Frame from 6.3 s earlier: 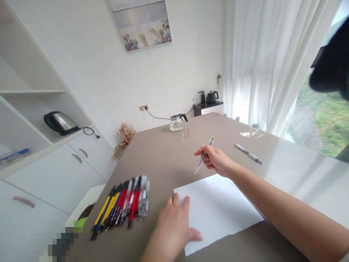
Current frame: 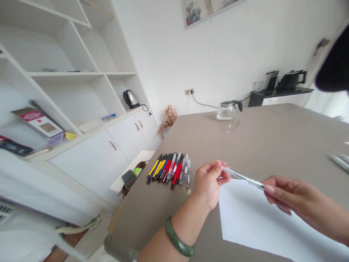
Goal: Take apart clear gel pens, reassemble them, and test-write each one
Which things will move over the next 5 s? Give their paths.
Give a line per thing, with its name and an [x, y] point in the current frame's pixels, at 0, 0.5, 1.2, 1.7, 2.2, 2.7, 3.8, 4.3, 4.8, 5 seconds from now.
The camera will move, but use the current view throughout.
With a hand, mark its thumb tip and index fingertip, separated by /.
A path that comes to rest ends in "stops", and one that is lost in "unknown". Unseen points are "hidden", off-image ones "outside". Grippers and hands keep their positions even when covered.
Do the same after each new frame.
clear gel pen (barrel): [245, 178] [253, 174] [252, 172] [250, 173] [250, 173] [250, 169] [237, 170] [226, 168] [222, 167] [221, 170]
left hand: [220, 163]/[225, 166] [231, 165]/[231, 164] [233, 164]/[232, 159] [233, 165]/[232, 164] [230, 164]/[232, 164] [236, 167]/[236, 162] [238, 170]/[236, 161] [227, 163]/[227, 158] [224, 161]/[226, 161] [225, 162]/[227, 163]
right hand: [269, 191]/[269, 202] [280, 183]/[279, 195] [284, 183]/[282, 194] [282, 184]/[280, 195] [282, 185]/[281, 196] [283, 183]/[280, 194] [257, 149]/[250, 152] [233, 131]/[229, 137] [230, 137]/[223, 140] [235, 133]/[227, 135]

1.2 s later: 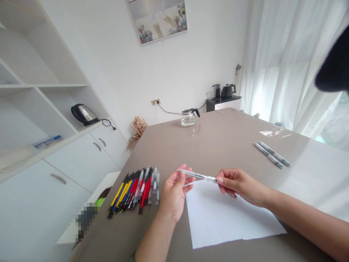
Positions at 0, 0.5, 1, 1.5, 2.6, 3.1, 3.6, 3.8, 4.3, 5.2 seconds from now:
clear gel pen (barrel): [200, 176] [199, 177] [199, 177] [199, 174] [188, 178] [180, 178] [178, 178] [178, 181] [173, 180] [168, 181]
translucent pen grip section: hidden hidden hidden hidden hidden hidden hidden [179, 152] [189, 147] [181, 170]
left hand: [184, 173]/[185, 168] [185, 175]/[186, 172] [183, 174]/[186, 172] [187, 175]/[189, 169] [189, 178]/[189, 168] [180, 173]/[182, 167] [179, 172]/[183, 170] [179, 173]/[184, 172] [174, 171]/[178, 169] [167, 169]/[172, 168]
right hand: [220, 179]/[222, 188] [220, 180]/[222, 189] [220, 181]/[222, 190] [220, 180]/[221, 189] [198, 156]/[197, 159] [180, 143]/[180, 148] [179, 149]/[177, 151] [182, 145]/[179, 147] [188, 143]/[189, 148] [180, 164]/[183, 166]

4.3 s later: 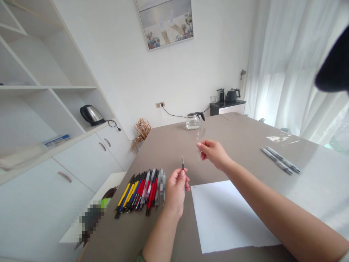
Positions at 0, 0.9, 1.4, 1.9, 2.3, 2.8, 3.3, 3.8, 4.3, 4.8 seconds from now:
translucent pen grip section: [199, 149] [188, 172] stops
small pen spring: hidden hidden hidden hidden [185, 160] [195, 168] stops
black ink refill: hidden hidden hidden hidden hidden hidden hidden hidden [186, 160] [203, 170]
right hand: [198, 145]/[198, 150] [187, 166]/[191, 168] [188, 166]/[190, 168] [185, 158]/[184, 162] [187, 158]/[188, 162] [197, 169]/[199, 170] [196, 168]/[199, 170] [189, 161]/[189, 165] [191, 151]/[192, 155] [203, 162]/[205, 165]

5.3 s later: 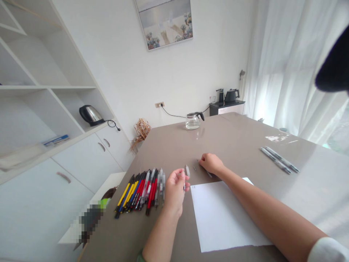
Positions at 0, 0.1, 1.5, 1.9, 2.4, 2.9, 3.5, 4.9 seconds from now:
clear gel pen (barrel): [184, 183] [184, 183] [197, 150] [199, 148] [192, 170] [197, 173] [200, 180] [195, 181]
white paper sheet: [233, 213] [233, 213] [233, 213] [229, 224] [231, 221] stops
left hand: [186, 172]/[185, 171] [185, 173]/[185, 171] [185, 173]/[190, 174] [215, 221]/[211, 197] [197, 180]/[189, 168] [195, 176]/[197, 177] [200, 181]/[201, 172] [195, 177]/[194, 169]
right hand: [201, 162]/[203, 164] [201, 161]/[204, 164] [200, 150]/[202, 152] [202, 148]/[204, 150] [197, 164]/[200, 169] [203, 165]/[199, 169] [203, 165]/[204, 167] [213, 161]/[212, 164]

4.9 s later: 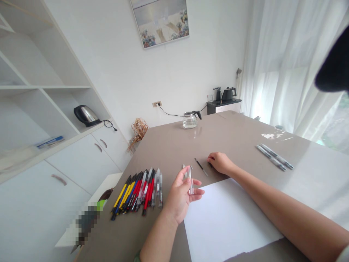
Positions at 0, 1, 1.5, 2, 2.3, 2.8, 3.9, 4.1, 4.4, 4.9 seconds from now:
clear gel pen (barrel): [190, 180] [198, 158] [195, 180] [193, 177] [193, 177] [193, 177] [226, 156] [226, 158] stops
small white pen click cam: hidden hidden hidden [209, 153] [216, 161] stops
left hand: [191, 176]/[190, 169] [178, 170]/[191, 172] [193, 177]/[199, 180] [190, 177]/[197, 179] [190, 177]/[196, 178] [190, 176]/[196, 177] [224, 229]/[216, 197] [225, 232]/[217, 198] [225, 231]/[217, 198] [223, 227]/[217, 199]
right hand: [209, 160]/[209, 163] [203, 157]/[204, 161] [199, 164]/[199, 169] [209, 154]/[208, 157] [218, 161]/[216, 162] [212, 153]/[212, 156] [225, 155]/[227, 158] [223, 158]/[226, 158] [223, 157]/[226, 158] [231, 153]/[233, 155]

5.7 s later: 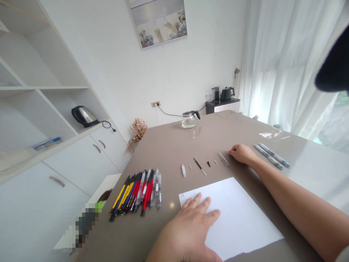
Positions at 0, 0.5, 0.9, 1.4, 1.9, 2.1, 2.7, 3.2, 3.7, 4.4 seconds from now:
clear gel pen (barrel): [224, 159] [224, 159] [224, 159] [224, 159] [225, 159] [224, 158] [223, 155] [225, 144] [199, 177] [195, 183]
white paper sheet: [226, 219] [233, 214] stops
left hand: outside/[221, 211] outside/[228, 210] outside/[228, 209] [227, 246]/[223, 206] [226, 246]/[221, 207] unknown
right hand: [231, 152]/[232, 154] [231, 152]/[232, 154] [231, 152]/[232, 154] [226, 152]/[228, 155] [225, 157]/[227, 158] [225, 158]/[227, 158] [225, 158]/[225, 154] [225, 150]/[222, 144] [205, 178]/[201, 175] [215, 153]/[217, 156]

